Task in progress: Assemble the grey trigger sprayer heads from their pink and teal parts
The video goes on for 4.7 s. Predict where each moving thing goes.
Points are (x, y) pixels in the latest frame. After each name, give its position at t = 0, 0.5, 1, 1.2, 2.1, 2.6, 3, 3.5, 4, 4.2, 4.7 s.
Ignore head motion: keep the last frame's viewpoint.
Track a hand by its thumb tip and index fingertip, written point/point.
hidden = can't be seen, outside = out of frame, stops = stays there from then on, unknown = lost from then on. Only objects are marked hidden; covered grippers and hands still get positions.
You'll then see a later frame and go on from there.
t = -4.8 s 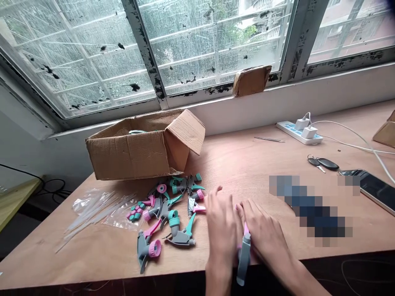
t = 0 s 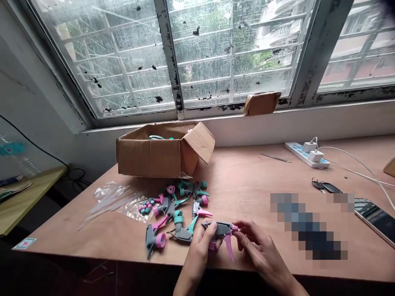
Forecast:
grey sprayer head with pink trigger: (221, 229) (219, 228) (221, 234) (223, 234) (226, 237) (222, 233) (225, 235) stops
left hand: (217, 222)/(220, 232) (216, 223)/(218, 230) (219, 226)/(219, 234) (218, 224)/(218, 233) (223, 233)/(224, 234) (219, 225)/(218, 232) (221, 226)/(220, 233) stops
right hand: (235, 234)/(230, 231) (233, 232)/(229, 228) (235, 234)/(231, 238) (234, 232)/(231, 236) (237, 231)/(239, 246) (231, 237)/(231, 240) (235, 232)/(238, 250) (235, 235)/(244, 259) (234, 235)/(235, 249) (234, 233)/(237, 252) (234, 236)/(241, 257)

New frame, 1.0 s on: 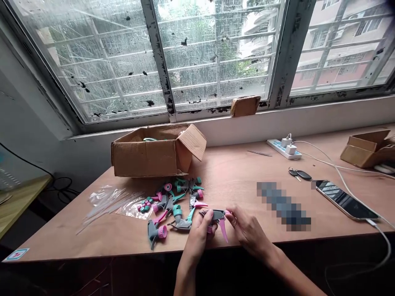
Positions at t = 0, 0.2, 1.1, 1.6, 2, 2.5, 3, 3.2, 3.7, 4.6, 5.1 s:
right hand: (228, 215)/(225, 220) (227, 213)/(225, 218) (229, 213)/(232, 226) (225, 218)/(226, 221) (228, 213)/(231, 229) (228, 216)/(236, 235) (228, 216)/(229, 229) (228, 214)/(231, 231) (228, 217)/(234, 234) (229, 218)/(237, 236) (229, 222)/(227, 225)

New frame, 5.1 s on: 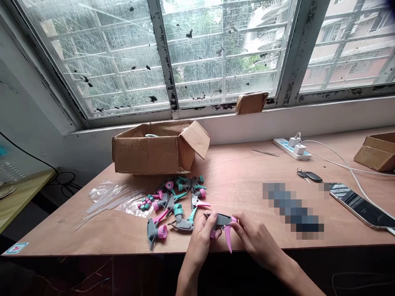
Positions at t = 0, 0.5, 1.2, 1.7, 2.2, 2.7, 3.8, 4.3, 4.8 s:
grey sprayer head with pink trigger: (222, 220) (230, 227) (257, 229) (248, 233) (244, 235) (244, 200) (234, 186) stops
small pink nozzle cap: (234, 220) hidden hidden hidden hidden (258, 208) (235, 194) stops
small pink nozzle cap: hidden hidden hidden hidden hidden hidden hidden (232, 222) (240, 211)
left hand: (219, 211)/(218, 223) (228, 226)/(232, 233) unknown
right hand: (233, 224)/(230, 227) (243, 223)/(242, 244) (269, 212)/(272, 240) (261, 231)/(262, 243) (256, 218)/(260, 246) (246, 212)/(244, 207) (234, 219)/(233, 207) (243, 231)/(235, 231) (241, 215)/(238, 214)

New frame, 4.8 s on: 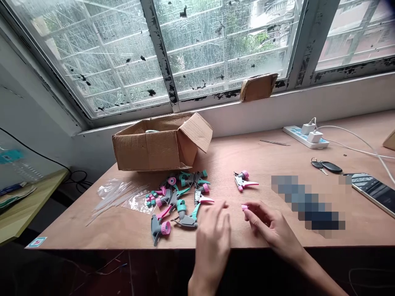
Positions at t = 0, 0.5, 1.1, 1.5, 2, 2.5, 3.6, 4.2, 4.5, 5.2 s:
grey sprayer head with pink trigger: (156, 228) (152, 226) (225, 208) (230, 210) (228, 213) (228, 214) (225, 212) (228, 215) stops
left hand: (226, 217)/(229, 202) (165, 223)/(140, 214) (234, 228)/(222, 197) (235, 227)/(225, 204) (228, 223)/(228, 202) (228, 222)/(231, 206) (229, 220)/(228, 206) (229, 223)/(231, 208) stops

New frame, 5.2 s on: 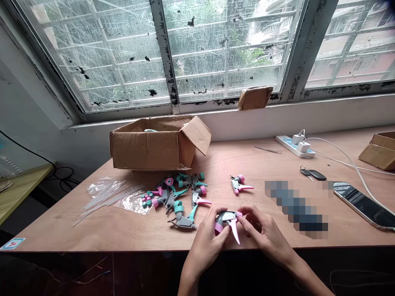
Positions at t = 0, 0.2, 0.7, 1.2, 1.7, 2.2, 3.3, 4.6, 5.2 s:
grey sprayer head with pink trigger: (228, 217) (229, 218) (227, 217) (229, 218) (227, 219) (227, 217) (234, 222) (241, 240) (231, 238)
small pink nozzle cap: (239, 215) (239, 215) (238, 216) (238, 216) (238, 216) (237, 217) hidden hidden (246, 238)
left hand: (228, 227)/(230, 211) (228, 227)/(231, 213) (228, 226)/(230, 211) (226, 227)/(231, 213) (225, 228)/(230, 213) (225, 225)/(229, 211) (230, 233)/(237, 216) (234, 229)/(238, 245) (222, 223)/(229, 240)
right hand: (239, 218)/(236, 216) (239, 217)/(239, 226) (239, 218)/(234, 217) (238, 217)/(236, 223) (238, 218)/(237, 226) (239, 221)/(234, 216) (243, 214)/(253, 237) (253, 233)/(256, 252) (252, 244)/(242, 236)

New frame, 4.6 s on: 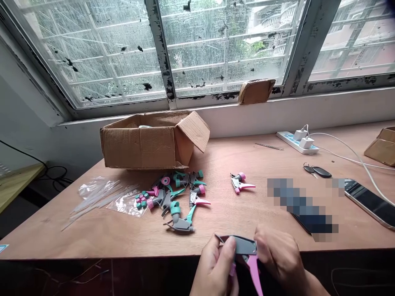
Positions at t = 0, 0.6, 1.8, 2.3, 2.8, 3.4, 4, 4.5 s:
grey sprayer head with pink trigger: (243, 247) (232, 245) (231, 242) (244, 219) (243, 200) (241, 203) stops
small pink nozzle cap: hidden (250, 245) (247, 238) (262, 220) (253, 208) (250, 213) stops
grey sprayer head with pink trigger: (159, 199) (159, 199) (159, 199) (159, 199) (158, 200) (130, 195) (97, 218) (97, 218)
left hand: (236, 235)/(240, 252) (223, 229)/(230, 246) (229, 244)/(230, 252) (222, 240)/(219, 220) (160, 207)/(156, 197) (126, 207)/(121, 203) (99, 228)/(104, 223) (102, 226)/(103, 222)
right hand: (257, 239)/(260, 259) (256, 253)/(245, 243) (245, 237)/(240, 256) (262, 225)/(253, 225) (256, 217)/(251, 203) (242, 215)/(238, 203) (131, 224)/(133, 221) (148, 216)/(142, 221)

